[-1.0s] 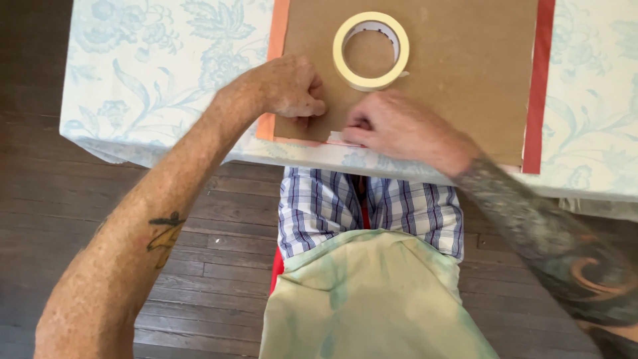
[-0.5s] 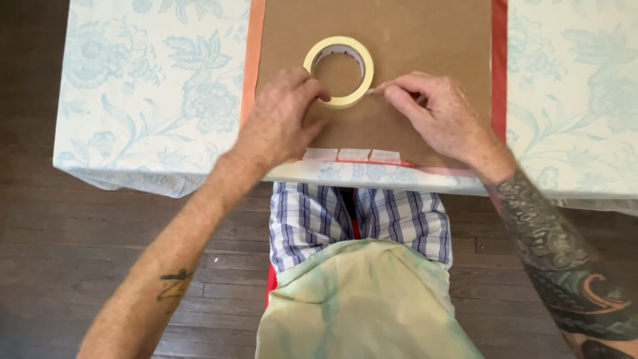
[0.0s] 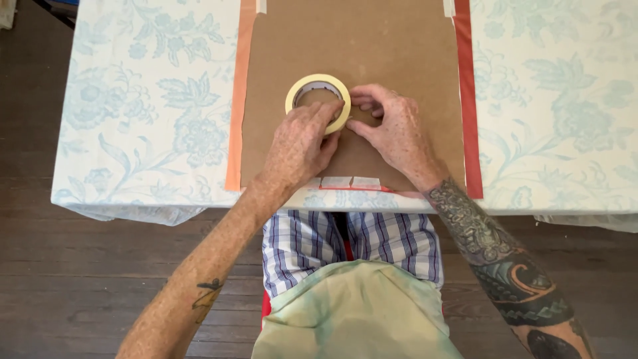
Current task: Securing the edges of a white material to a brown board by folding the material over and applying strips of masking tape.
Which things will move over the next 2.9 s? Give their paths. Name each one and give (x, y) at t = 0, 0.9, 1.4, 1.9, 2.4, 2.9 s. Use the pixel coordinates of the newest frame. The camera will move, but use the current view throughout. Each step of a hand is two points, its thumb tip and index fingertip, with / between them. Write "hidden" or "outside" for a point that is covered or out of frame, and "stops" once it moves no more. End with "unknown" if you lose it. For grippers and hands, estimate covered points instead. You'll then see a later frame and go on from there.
roll of masking tape: (318, 104) (346, 114) (343, 112) (339, 110) (339, 118) (339, 118)
short strip of masking tape: hidden (397, 130) (401, 124) (449, 135) (430, 171) (423, 166)
left hand: (336, 137)/(342, 109) (376, 134)/(382, 128) (380, 123)/(380, 121) (369, 127)/(379, 117) (393, 197)/(388, 191) (400, 184)/(387, 186)
right hand: (346, 127)/(347, 93) (384, 135)/(389, 119) (386, 122)/(389, 118) (447, 143)/(456, 131) (421, 203)/(428, 172) (416, 190)/(425, 161)

